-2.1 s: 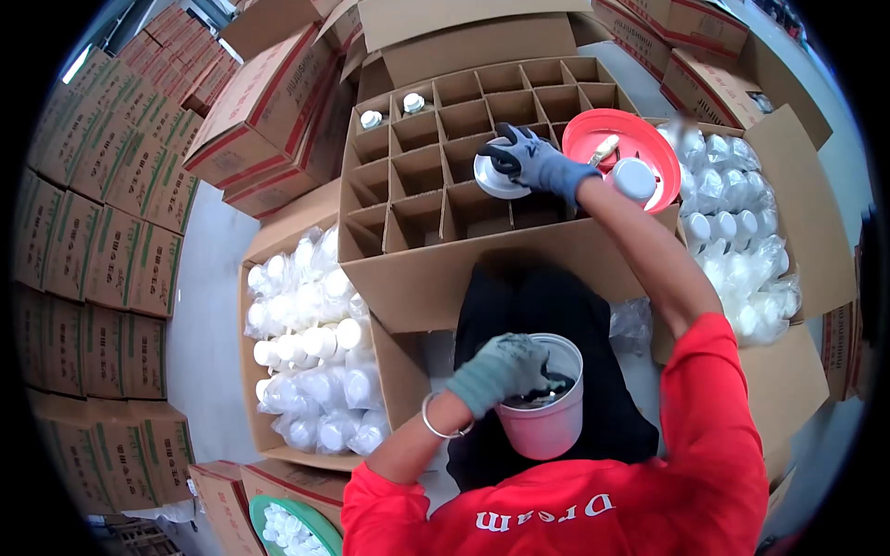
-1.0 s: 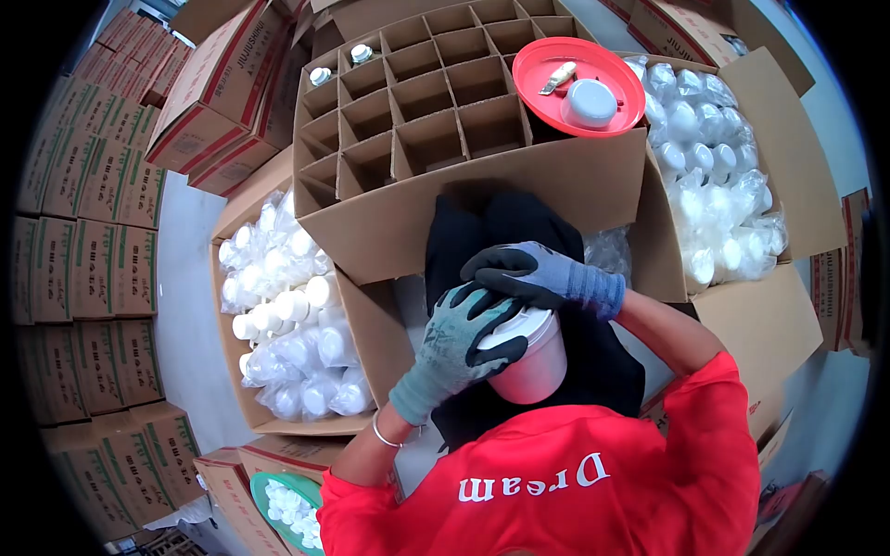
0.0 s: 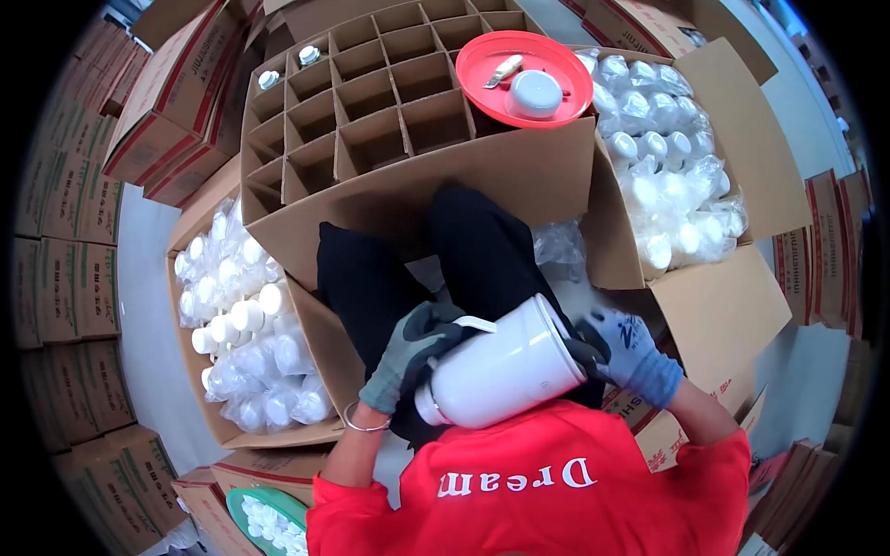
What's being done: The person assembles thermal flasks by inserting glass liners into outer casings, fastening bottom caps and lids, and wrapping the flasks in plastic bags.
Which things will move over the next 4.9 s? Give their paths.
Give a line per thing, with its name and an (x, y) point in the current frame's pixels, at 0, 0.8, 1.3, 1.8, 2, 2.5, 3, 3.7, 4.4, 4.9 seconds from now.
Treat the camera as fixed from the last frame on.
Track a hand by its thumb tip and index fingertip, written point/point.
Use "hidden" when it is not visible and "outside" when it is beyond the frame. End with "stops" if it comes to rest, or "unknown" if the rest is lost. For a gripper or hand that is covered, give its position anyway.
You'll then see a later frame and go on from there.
white thermal flask with handle: (498, 368) (520, 290) (495, 276) (376, 178) (352, 160) (346, 140) (377, 267) (385, 294) (384, 249) (476, 341)
white round bottom cap: (562, 338) (592, 280) (567, 241) (325, 112) (305, 108) (248, 100) (413, 227) (437, 278) (441, 236) hidden
white cup lid: (535, 93) (535, 93) (535, 93) (531, 89) (514, 71) (491, 197) hidden hidden hidden (454, 257)
red two-pronged tool: hidden hidden hidden hidden hidden (540, 63) (515, 84) (486, 313) (509, 79) (529, 97)
left hand: (458, 332)/(463, 317) (498, 303)/(508, 273) (441, 248)/(439, 241) (363, 233)/(372, 206) (393, 225)/(392, 196) (399, 220)/(371, 190) (308, 268)/(307, 259) (360, 249)/(364, 235) (311, 265)/(307, 247) (477, 330)/(458, 283)
right hand: (572, 365)/(581, 331) (563, 247)/(542, 229) (560, 237)/(539, 186) (520, 104)/(514, 60) (516, 97)/(521, 30) (505, 189)/(470, 153) (533, 94)/(531, 79) (476, 277)/(436, 287) (501, 92)/(509, 82) (651, 108)/(654, 107)

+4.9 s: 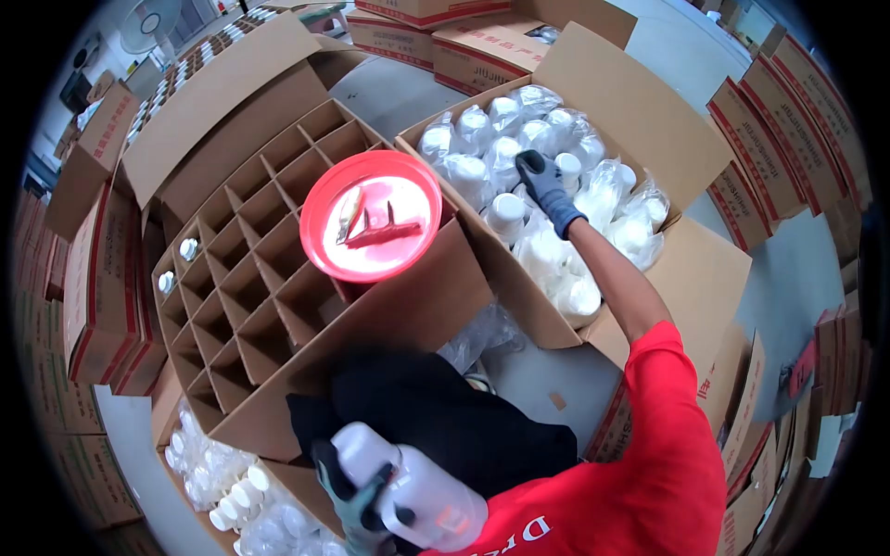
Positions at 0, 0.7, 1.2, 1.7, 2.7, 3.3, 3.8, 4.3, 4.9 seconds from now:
white thermal flask with handle: (417, 498) (412, 485) (408, 477) (418, 519) (418, 519) (418, 519) (419, 523) outside outside
white cup lid: (362, 452) (353, 446) (347, 441) (346, 513) (346, 513) (346, 513) (393, 502) (304, 550) outside
clear plastic bag: hidden (580, 143) (506, 63) (308, 287) (269, 427) (349, 496) (385, 515) outside outside
left hand: (407, 499)/(376, 466) (254, 306)/(240, 284) (378, 471)/(363, 439) (379, 393)/(263, 344) (270, 421)/(245, 401) (378, 538)/(360, 511) (408, 548)/(337, 523) outside outside
right hand: (516, 161)/(519, 157) (573, 159)/(577, 160) (538, 76)/(514, 76) (67, 191)/(89, 179) (263, 433)/(272, 428) (436, 457)/(425, 438) (529, 507)/(511, 508) outside (247, 463)/(214, 457)

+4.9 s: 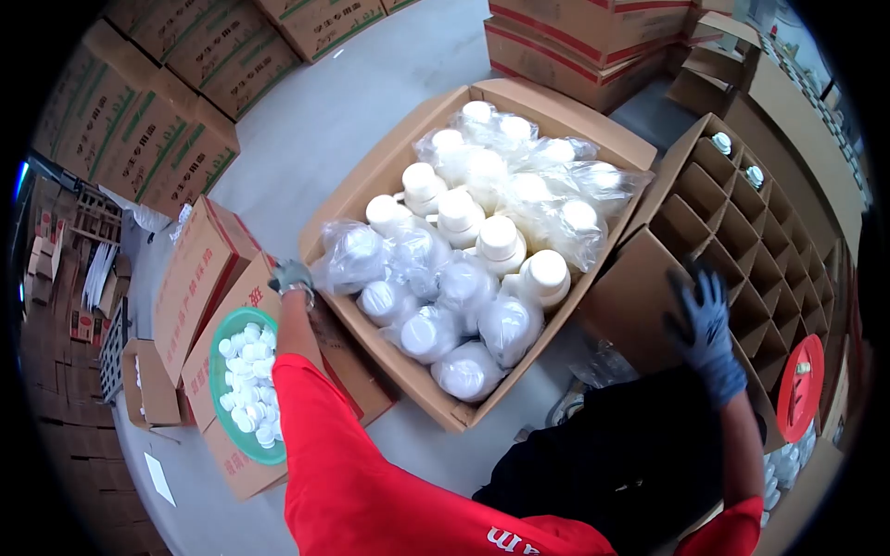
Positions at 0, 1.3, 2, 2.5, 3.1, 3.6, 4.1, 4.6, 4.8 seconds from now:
white thermal flask with handle: (356, 256) (356, 256) (339, 254) (337, 240) (340, 284) (393, 303) (490, 247) (520, 325) (510, 344)
white cup lid: (360, 246) hidden hidden (361, 235) (403, 248) hidden hidden hidden hidden
clear plastic bag: (350, 257) (350, 257) (327, 250) (317, 238) (325, 287) (390, 303) (494, 244) (531, 330) (514, 349)
left hand: (301, 267)/(297, 264) (284, 270)/(279, 262) (354, 276)/(345, 267) (343, 268)/(335, 260) (372, 310)/(373, 296) (407, 354)/(404, 337) (431, 304)/(418, 284) (474, 316)/(466, 288) (472, 335)/(462, 300)
right hand: (672, 319)/(677, 273) (660, 258)/(662, 225) (662, 258)/(662, 227) (656, 258)/(658, 230) (397, 287)/(413, 205) (491, 290)/(500, 282) (497, 251)/(507, 250) (508, 263)/(517, 259) (494, 254)/(484, 245)

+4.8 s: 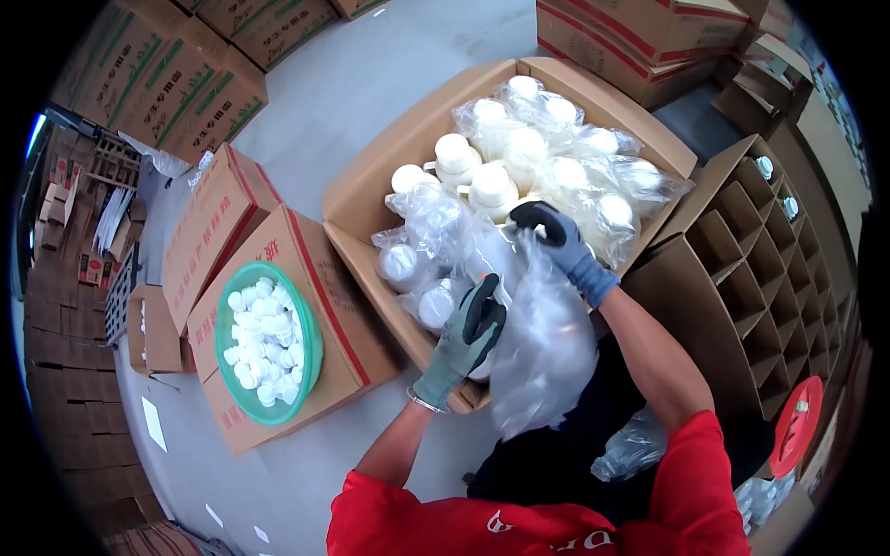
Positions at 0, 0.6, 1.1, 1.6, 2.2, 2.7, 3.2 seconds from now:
white thermal flask with handle: (535, 334) (498, 337) (507, 266) (417, 247) (364, 224) hidden hidden
clear plastic bag: (540, 341) (485, 344) (514, 256) (423, 243) (358, 224) hidden hidden
cream thermal flask with handle: (412, 182) (412, 182) (412, 182) (412, 182) (412, 182) (424, 184) (444, 115)
left hand: (497, 319)/(492, 280) (465, 280)/(472, 261) (491, 308)/(467, 256) (359, 218)/(369, 187) (402, 236)/(403, 231) (425, 172)/(420, 173) (524, 152)/(521, 151)
right hand: (530, 238)/(521, 226) (505, 258)/(492, 243) (565, 189)/(542, 190) (507, 227)/(503, 225) (552, 251)/(551, 227) (587, 263)/(590, 249) (584, 250)/(589, 233)

